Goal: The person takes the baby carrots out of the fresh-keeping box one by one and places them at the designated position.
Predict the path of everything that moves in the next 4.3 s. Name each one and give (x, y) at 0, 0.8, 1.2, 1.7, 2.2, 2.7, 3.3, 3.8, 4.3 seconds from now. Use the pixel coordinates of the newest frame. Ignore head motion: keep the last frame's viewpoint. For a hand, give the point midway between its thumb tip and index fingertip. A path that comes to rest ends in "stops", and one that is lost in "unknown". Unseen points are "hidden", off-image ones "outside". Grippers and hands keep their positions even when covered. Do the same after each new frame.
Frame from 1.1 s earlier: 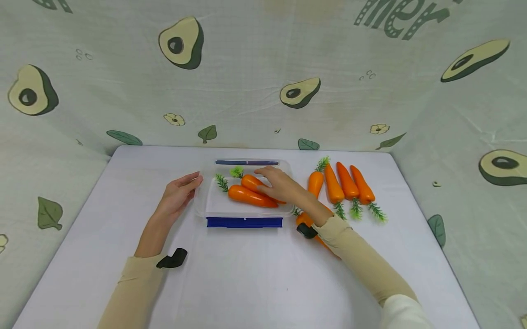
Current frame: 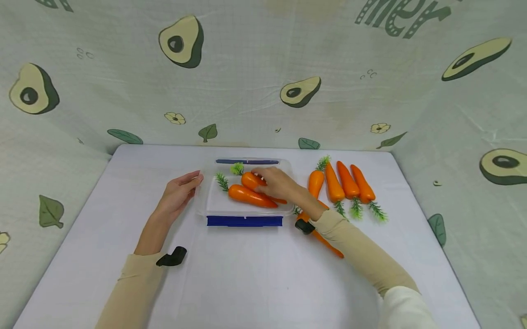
orange toy carrot: (260, 186) (268, 178) (286, 176) (316, 187) (339, 198) (354, 212) (357, 224) stops
right hand: (252, 182) (261, 170) (280, 166) (311, 175) (339, 189) (357, 202) (361, 213) (356, 216) (360, 210)

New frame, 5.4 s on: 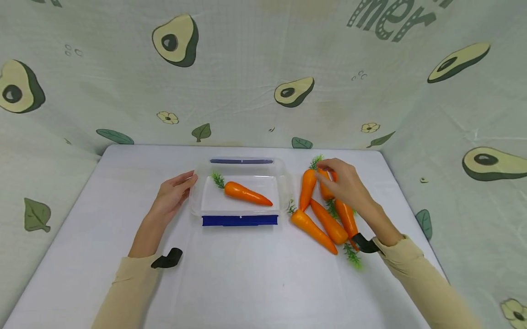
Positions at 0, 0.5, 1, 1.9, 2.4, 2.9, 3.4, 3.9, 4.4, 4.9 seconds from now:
orange toy carrot: (247, 194) (247, 194) (247, 194) (247, 194) (244, 193) (246, 190) (254, 184) (268, 175) (290, 175) (311, 181)
right hand: (320, 172) (290, 167) (268, 170) (235, 187) (234, 191) (235, 188) (243, 179) (259, 165) (284, 165) (307, 173)

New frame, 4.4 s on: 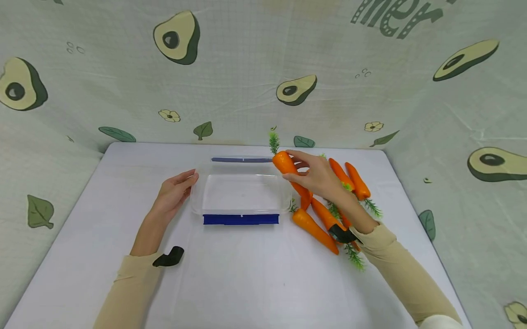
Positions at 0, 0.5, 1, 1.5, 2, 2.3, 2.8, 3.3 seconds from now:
orange toy carrot: (291, 175) (313, 181) (337, 192) (361, 201) (371, 215) (371, 223) stops
right hand: (286, 164) (309, 172) (336, 181) (363, 193) (374, 206) (373, 211) (371, 217) (376, 215)

